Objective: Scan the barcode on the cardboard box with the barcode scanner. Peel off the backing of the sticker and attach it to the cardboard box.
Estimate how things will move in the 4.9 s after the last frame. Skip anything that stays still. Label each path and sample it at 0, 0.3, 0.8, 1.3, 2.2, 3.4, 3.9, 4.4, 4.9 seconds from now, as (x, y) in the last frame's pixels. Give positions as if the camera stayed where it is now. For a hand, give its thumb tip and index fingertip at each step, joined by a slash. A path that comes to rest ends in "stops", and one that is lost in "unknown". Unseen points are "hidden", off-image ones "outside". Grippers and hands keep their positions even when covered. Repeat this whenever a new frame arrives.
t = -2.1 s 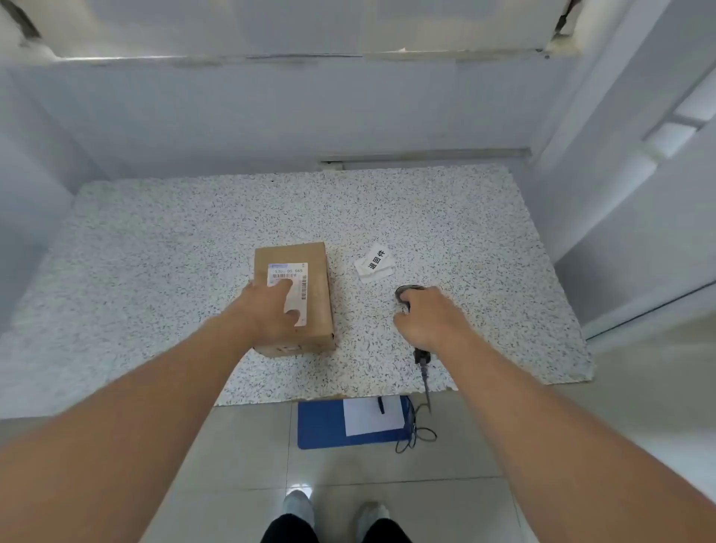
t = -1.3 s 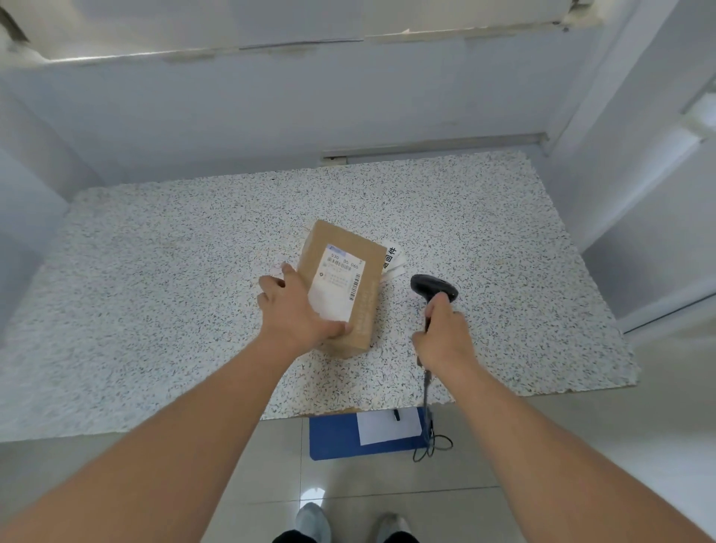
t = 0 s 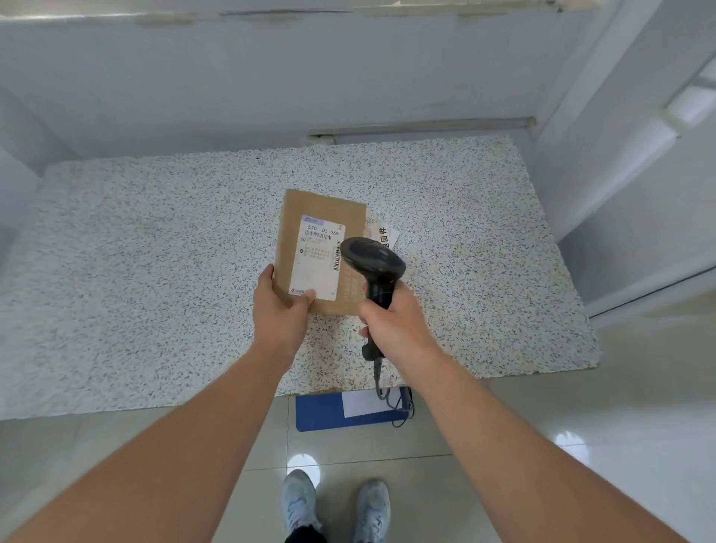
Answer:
brown cardboard box: (321, 253) (313, 258) (317, 258) (309, 266) (305, 270) (306, 277) stops
black barcode scanner: (377, 287) (368, 289) (374, 292) (413, 293) (419, 301) (416, 320) stops
white sticker with black characters: (383, 235) (383, 235) (383, 235) (383, 235) (383, 235) (376, 233) (370, 230) (358, 203) (322, 161)
left hand: (311, 294)/(281, 264) (301, 305)/(267, 261) (304, 301)/(269, 253) (298, 300)/(262, 256) (293, 297)/(267, 261) (356, 241)/(354, 240) (350, 231)/(353, 231) (349, 200)/(354, 201) (310, 163)/(322, 166)
right hand: (363, 305)/(364, 297) (356, 307)/(355, 298) (360, 309)/(360, 300) (403, 301)/(410, 299) (396, 306)/(425, 303) (388, 248)/(382, 253) (375, 220)/(375, 224) (363, 197)/(366, 194) (321, 175)/(333, 152)

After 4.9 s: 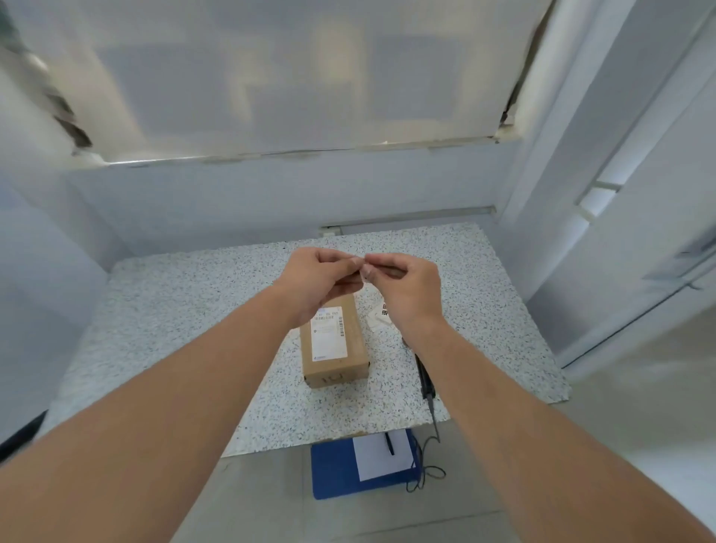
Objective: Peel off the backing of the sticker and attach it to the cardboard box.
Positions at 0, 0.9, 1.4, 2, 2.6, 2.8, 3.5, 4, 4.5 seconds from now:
white sticker with black characters: (364, 265) (334, 265) (343, 266) (360, 267) (361, 288) (354, 297) (337, 327) (341, 329) (345, 316)
white sticker backing paper: hidden hidden hidden hidden (343, 293) (327, 304) (298, 335) (281, 352) hidden
left hand: (358, 267)/(363, 267) (328, 262)/(336, 266) (335, 266)/(341, 269) (364, 265)/(357, 268) (326, 287)/(321, 297) (309, 301)/(301, 311) (272, 337)/(266, 345) (285, 323)/(287, 324) (346, 320)/(345, 318)
right hand: (363, 273)/(368, 259) (339, 272)/(342, 256) (347, 275)/(350, 259) (362, 271)/(366, 266) (384, 279)/(380, 285) (380, 287)/(376, 293) (348, 317)/(345, 322) (352, 320)/(350, 325) (351, 307)/(350, 311)

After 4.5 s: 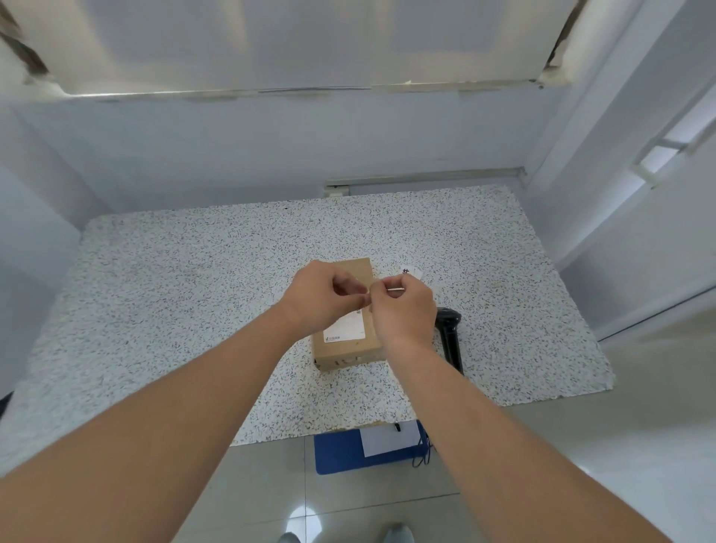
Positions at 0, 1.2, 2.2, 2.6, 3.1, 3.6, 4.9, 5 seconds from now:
white sticker with black characters: (370, 292) (347, 269) (339, 269) stops
left hand: (371, 297)/(369, 294) (333, 270)/(329, 275) (323, 266)/(321, 271) (326, 266)/(322, 270) (326, 262)/(309, 266) (316, 259)/(309, 266) (336, 329)/(326, 301) (338, 335)/(329, 304)
right hand: (377, 281)/(376, 286) (366, 262)/(367, 271) (357, 262)/(357, 266) (354, 263)/(358, 265) (349, 259)/(365, 264) (363, 258)/(369, 263) (354, 325)/(361, 300) (355, 328)/(361, 300)

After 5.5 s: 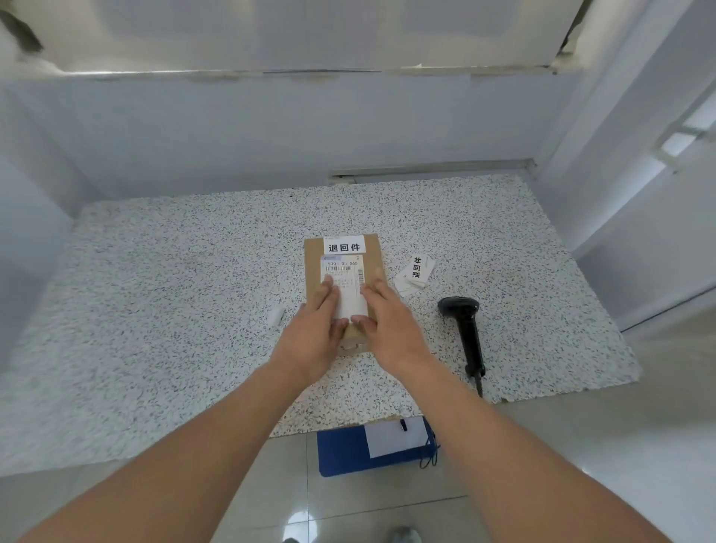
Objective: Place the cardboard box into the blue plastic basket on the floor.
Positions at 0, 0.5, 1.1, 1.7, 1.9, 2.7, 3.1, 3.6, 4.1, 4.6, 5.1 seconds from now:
brown cardboard box: (346, 291) (304, 165) hidden hidden hidden hidden hidden hidden hidden hidden outside
white sticker with black characters: (345, 245) (309, 72) hidden hidden hidden hidden hidden hidden hidden hidden outside
left hand: (343, 318)/(333, 281) (296, 215)/(281, 147) unknown
right hand: (359, 315)/(367, 285) (319, 219)/(344, 160) unknown

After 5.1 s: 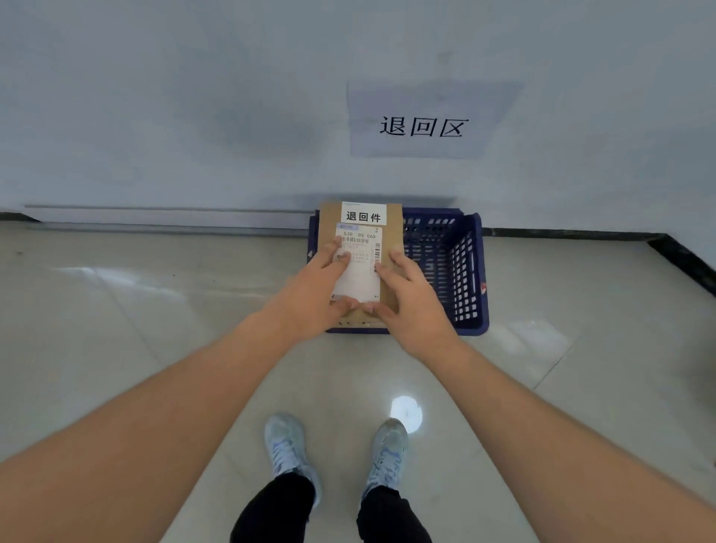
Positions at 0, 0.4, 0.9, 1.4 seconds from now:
white sticker with black characters: (364, 214) (364, 230) (359, 248) (361, 250)
right hand: (367, 308)/(381, 266) (363, 292)/(372, 263) (362, 295)/(366, 267) (369, 295)/(368, 271)

